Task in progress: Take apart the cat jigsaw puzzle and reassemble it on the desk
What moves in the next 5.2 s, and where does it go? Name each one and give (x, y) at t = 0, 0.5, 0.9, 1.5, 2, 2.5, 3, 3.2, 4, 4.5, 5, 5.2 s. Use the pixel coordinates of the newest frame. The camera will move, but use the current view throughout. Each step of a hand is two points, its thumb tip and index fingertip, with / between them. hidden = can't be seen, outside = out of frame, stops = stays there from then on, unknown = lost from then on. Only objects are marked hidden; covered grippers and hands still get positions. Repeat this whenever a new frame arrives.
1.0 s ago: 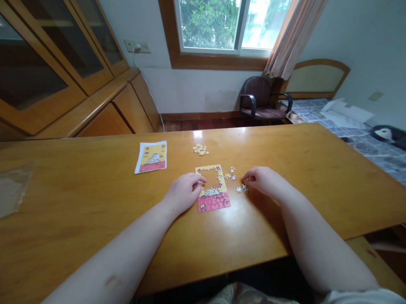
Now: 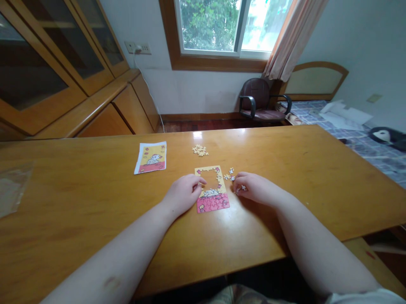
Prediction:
white and black jigsaw piece: (237, 190) (231, 191) (221, 190) (220, 193) (218, 191) (218, 189) stops
left hand: (199, 185)/(205, 185) (199, 186)/(206, 186) (201, 186)/(207, 187) (211, 202)/(212, 191) (210, 202)/(212, 192) (211, 202)/(212, 192) (211, 201)/(212, 191) (211, 200)/(213, 189) (212, 203)/(218, 186) (210, 197)/(215, 182) (204, 184)/(207, 176) (204, 184)/(207, 177)
right hand: (240, 193)/(235, 193) (236, 191)/(232, 194) (223, 192)/(218, 190) (223, 201)/(222, 199) (220, 194)/(221, 194) (222, 194)/(220, 194) (221, 195)/(217, 193) (222, 191)/(219, 191) (244, 170)/(240, 171) (248, 180)/(241, 180) (248, 189)/(238, 189) (247, 189)/(240, 191)

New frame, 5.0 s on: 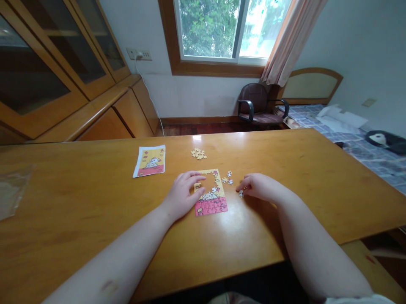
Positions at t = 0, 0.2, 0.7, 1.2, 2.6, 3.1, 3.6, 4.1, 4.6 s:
white jigsaw piece with dark markings: (241, 193) (240, 194) (220, 196) (212, 195) (210, 192) stops
white patterned jigsaw piece: (230, 182) (230, 182) (230, 182) (230, 182) (230, 182) (230, 182) (230, 182) (214, 191) (211, 191)
left hand: (202, 187)/(205, 179) (202, 187)/(205, 180) (201, 188)/(204, 183) (205, 196)/(207, 193) (205, 195)/(208, 195) (204, 195)/(207, 195) (204, 194)/(207, 193) (207, 200)/(207, 195) (207, 201)/(204, 191)
right hand: (246, 192)/(236, 193) (245, 192)/(239, 194) (223, 196)/(221, 196) (219, 198)/(215, 199) (216, 197)/(213, 195) (239, 175)/(235, 175) (231, 183)/(230, 183) (218, 195)/(218, 194) (216, 203)/(213, 199)

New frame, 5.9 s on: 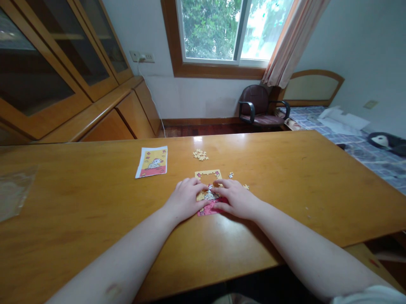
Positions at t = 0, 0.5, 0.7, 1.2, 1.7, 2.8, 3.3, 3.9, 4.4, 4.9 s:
yellow and white jigsaw piece: (226, 182) (226, 182) (226, 182) (226, 182) (226, 184) (229, 187) (214, 191) (213, 194) (206, 192) (203, 191)
left hand: (209, 202)/(208, 191) (209, 201)/(209, 190) (208, 201)/(210, 191) (206, 195)/(209, 190) (198, 188)/(204, 186) (198, 187)/(203, 186) (205, 194)/(208, 194) (207, 198)/(212, 200) (203, 195)/(206, 197) (195, 190)/(198, 194)
right hand: (213, 208)/(210, 193) (218, 194)/(216, 183) (241, 177)/(237, 176) (244, 186)/(245, 186) (230, 185)/(223, 182) (232, 193)/(231, 191) (218, 197)/(214, 194) (221, 204)/(220, 191) stops

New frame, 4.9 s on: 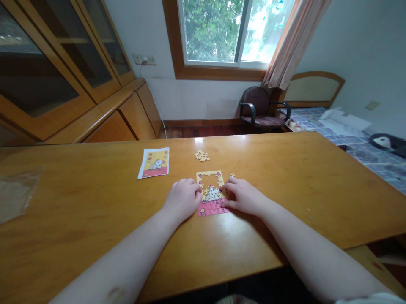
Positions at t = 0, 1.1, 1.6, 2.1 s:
right hand: (221, 205)/(221, 192) (213, 217)/(208, 196) (214, 210)/(210, 191) (243, 176)/(241, 176)

